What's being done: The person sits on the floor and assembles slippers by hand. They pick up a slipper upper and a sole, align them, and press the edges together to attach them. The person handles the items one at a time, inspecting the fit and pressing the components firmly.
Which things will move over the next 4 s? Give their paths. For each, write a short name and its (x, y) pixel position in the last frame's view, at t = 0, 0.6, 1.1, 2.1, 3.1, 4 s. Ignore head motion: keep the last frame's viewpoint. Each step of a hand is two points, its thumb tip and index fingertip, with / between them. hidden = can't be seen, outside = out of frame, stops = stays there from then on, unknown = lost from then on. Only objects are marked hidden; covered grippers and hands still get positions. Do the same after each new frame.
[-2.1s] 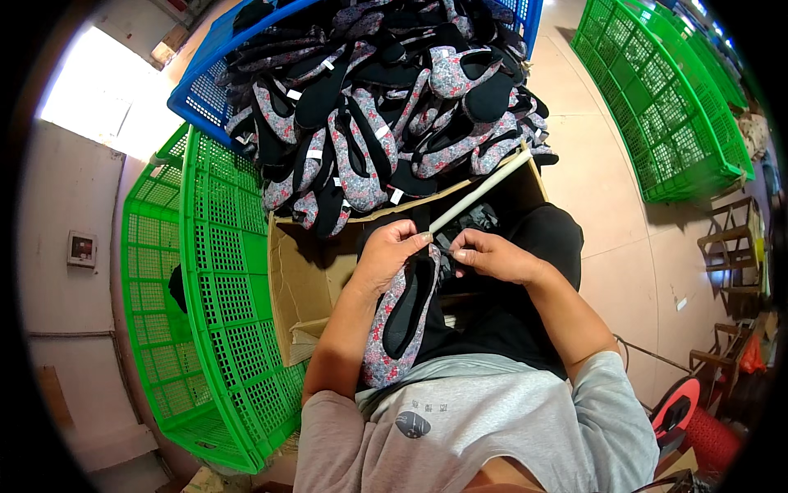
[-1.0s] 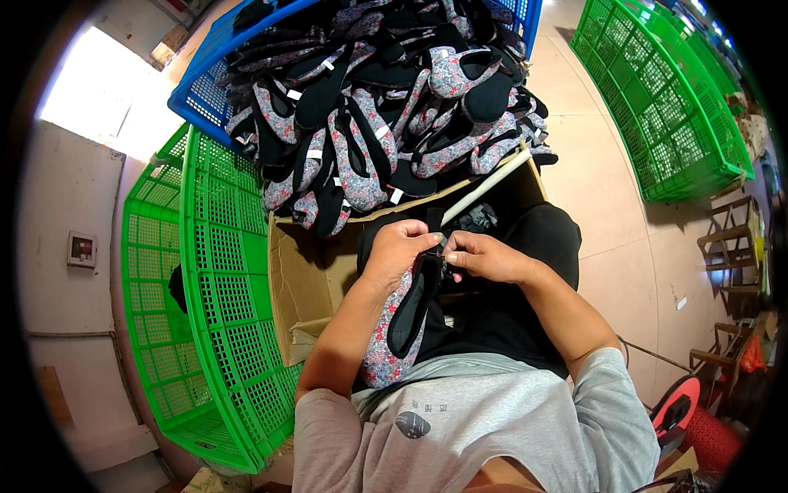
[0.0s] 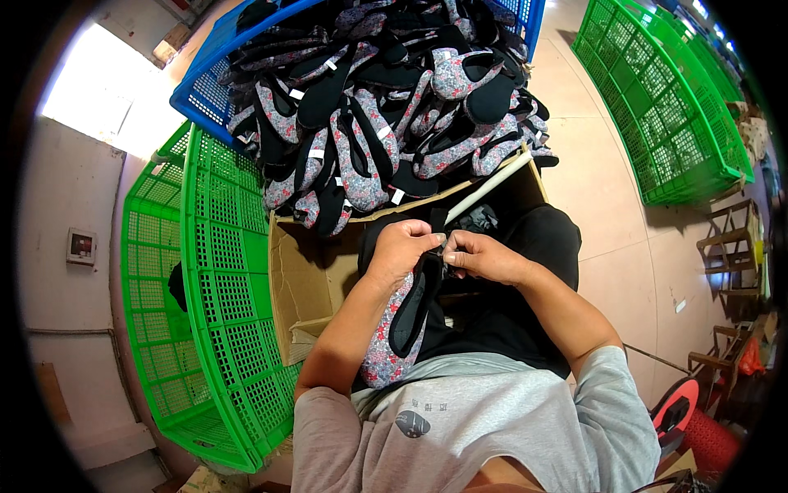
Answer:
floral and black fabric slipper: (403, 316) (402, 315) (402, 316) (412, 323) stops
small black thread snips: (442, 255) (444, 253) (485, 197) (439, 254) (438, 254) (443, 246)
left hand: (441, 236)/(437, 240) (438, 233)/(432, 237) (445, 223)/(442, 223) (413, 260)/(420, 242) (420, 259)/(424, 243) (418, 273)/(406, 258)
right hand: (445, 259)/(449, 261) (445, 255)/(451, 260) (491, 198)/(486, 205) (444, 266)/(442, 250) (444, 259)/(446, 251) (438, 268)/(438, 236)

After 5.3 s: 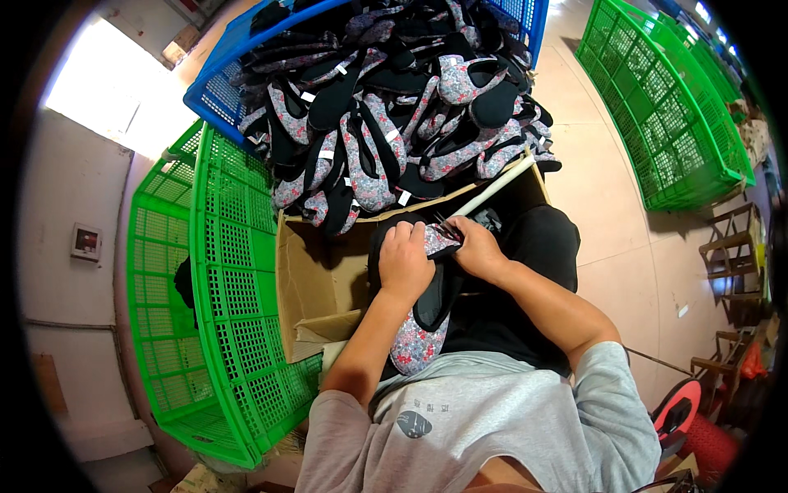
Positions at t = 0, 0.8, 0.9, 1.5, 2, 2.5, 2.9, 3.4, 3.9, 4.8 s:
floral and black fabric slipper: (426, 302) (429, 319) (431, 319) (448, 306) (428, 326) (430, 315) (416, 309) stops
small black thread snips: (448, 228) (443, 259) (443, 258) (440, 252) (449, 229) (444, 238) stops
left hand: (421, 252)/(422, 225) (436, 294)/(444, 291) (437, 296)/(450, 292) (436, 297)/(455, 275) (426, 284)/(420, 269) (415, 276)/(401, 253) (414, 251)/(412, 241) (407, 244)/(405, 240) (408, 237)/(406, 237) (393, 218)/(389, 218)
right hand: (449, 243)/(448, 227) (443, 283)/(438, 277) (439, 281)/(437, 273) (435, 270)/(427, 269) (433, 246)/(437, 242) (434, 255)/(435, 247) (432, 257)/(431, 246) (432, 256)/(431, 246) (440, 246)/(440, 237) (435, 250)/(439, 241)

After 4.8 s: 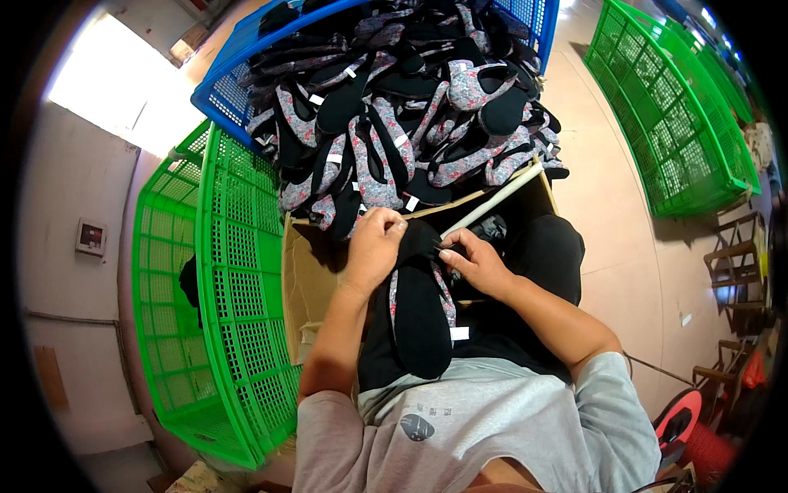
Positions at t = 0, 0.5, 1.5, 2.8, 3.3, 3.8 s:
floral and black fabric slipper: (420, 313) (422, 311) (405, 296) (424, 290) stops
small black thread snips: (448, 248) (454, 254) (461, 247) (461, 256) (458, 252) (449, 264)
left hand: (401, 225)/(397, 225) (359, 261)/(356, 250) (365, 266)/(355, 273) (431, 265)/(427, 259) (430, 259)/(427, 259) (433, 259)/(430, 258)
right hand: (442, 258)/(446, 249) (442, 270)/(447, 248) (442, 262)/(449, 248) (448, 289)/(446, 256) (464, 262)/(460, 254) (457, 272)/(455, 263)

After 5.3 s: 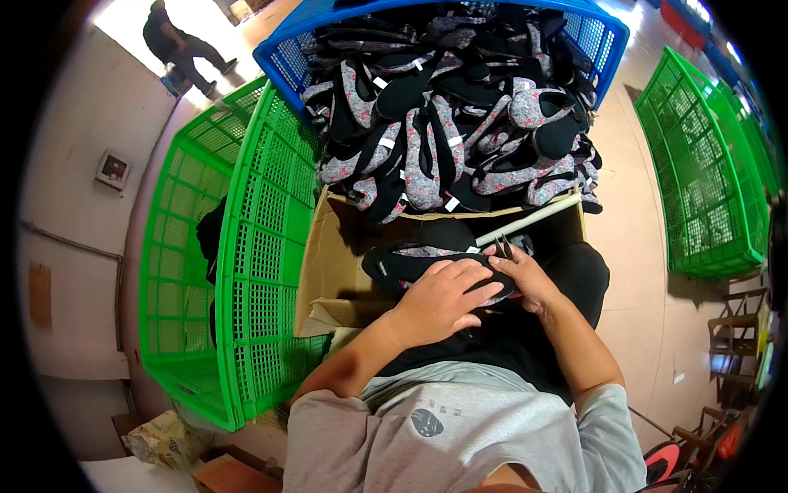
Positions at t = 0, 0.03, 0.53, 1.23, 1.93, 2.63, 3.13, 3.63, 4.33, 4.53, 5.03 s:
floral and black fabric slipper: (425, 264) (423, 264) (462, 279) (458, 286) (442, 290) (475, 242) (549, 256) (495, 313) (451, 320) (447, 319) (454, 282)
small black thread snips: (504, 248) (502, 247) (506, 251) (500, 264) (500, 271) (553, 249) (595, 257) (520, 321) (463, 328) (458, 320) (483, 253)
left hand: (477, 305)/(494, 275) (476, 308)/(495, 282) (459, 282)/(457, 251) (462, 278)/(454, 265) (423, 241)/(422, 237) (470, 284)/(464, 261) (542, 265)/(541, 267) (471, 293)/(480, 297) (432, 303)/(423, 301) (431, 304)/(423, 303) (428, 281)/(425, 268)
right hand: (490, 261)/(486, 256) (492, 257)/(486, 255) (496, 258)/(486, 256) (481, 281)/(482, 264) (480, 288)/(482, 272) (526, 252)/(535, 248) (570, 262)/(585, 259) (498, 327)/(503, 299) (448, 339)/(449, 316) (443, 327)/(448, 308) (454, 263)/(453, 260)

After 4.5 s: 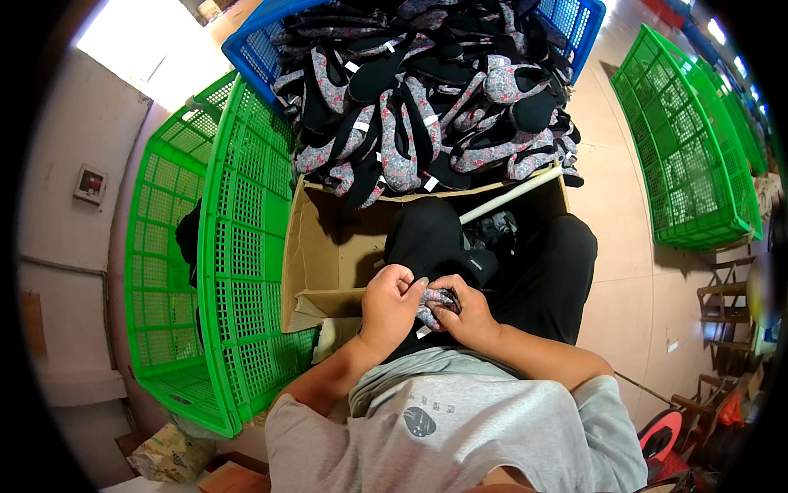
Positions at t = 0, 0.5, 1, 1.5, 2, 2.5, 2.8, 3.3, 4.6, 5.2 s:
floral and black fabric slipper: (437, 299) (441, 261) (437, 260) (434, 260) (430, 256) (424, 238) (425, 243) (435, 247) (431, 248) (423, 233)
small black thread snips: (448, 299) (468, 230) (473, 233) (465, 246) (461, 246) (465, 238) (461, 246) (469, 244) (453, 261) (449, 261)
left hand: (419, 285)/(411, 285) (415, 262)/(410, 249) (428, 283)/(416, 272) (430, 280)/(417, 278) (413, 277)/(402, 275) (401, 240)/(395, 239) (404, 250)/(402, 245) (446, 267)/(431, 249) (415, 230)/(405, 224) (390, 204)/(394, 196)
right hand: (434, 308)/(437, 288) (440, 242)/(438, 238) (442, 239)/(442, 237) (440, 243)/(444, 237) (438, 243)/(441, 236) (437, 246)/(447, 228) (431, 254)/(445, 233) (454, 247)/(449, 236) (449, 278)/(457, 274) (438, 275)/(447, 275)

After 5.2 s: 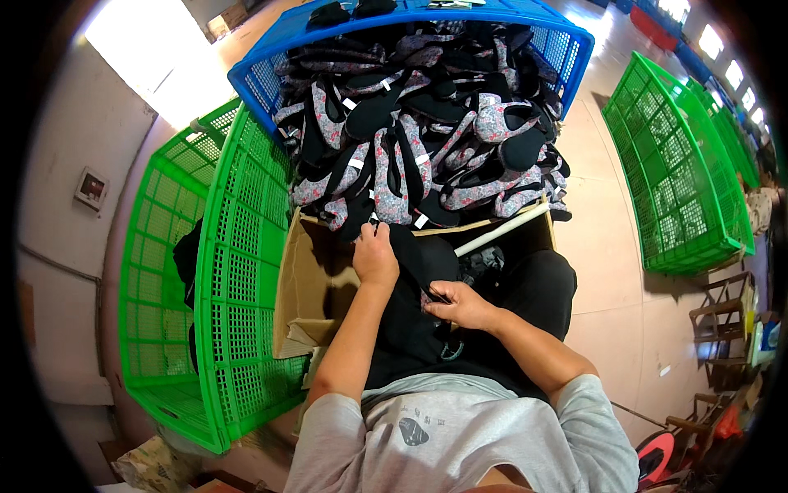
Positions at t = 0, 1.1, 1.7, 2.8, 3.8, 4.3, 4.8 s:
floral and black fabric slipper: (411, 269) (418, 287) (431, 291) (422, 290) (420, 291) (445, 240) (432, 237)
small black thread snips: (435, 296) (462, 282) (458, 285) (486, 274) (459, 288) (484, 274) (466, 278)
left hand: (381, 240)/(385, 232) (386, 250)/(387, 224) (422, 255)/(409, 225) (344, 239)/(351, 255) (393, 244)/(388, 223) (445, 271)/(455, 252) (429, 246)/(419, 254)
right hand: (425, 309)/(433, 309) (452, 291)/(452, 278) (447, 295)/(448, 281) (468, 276)/(468, 281) (445, 301)/(450, 286) (464, 276)/(468, 272) (474, 273)/(464, 270)

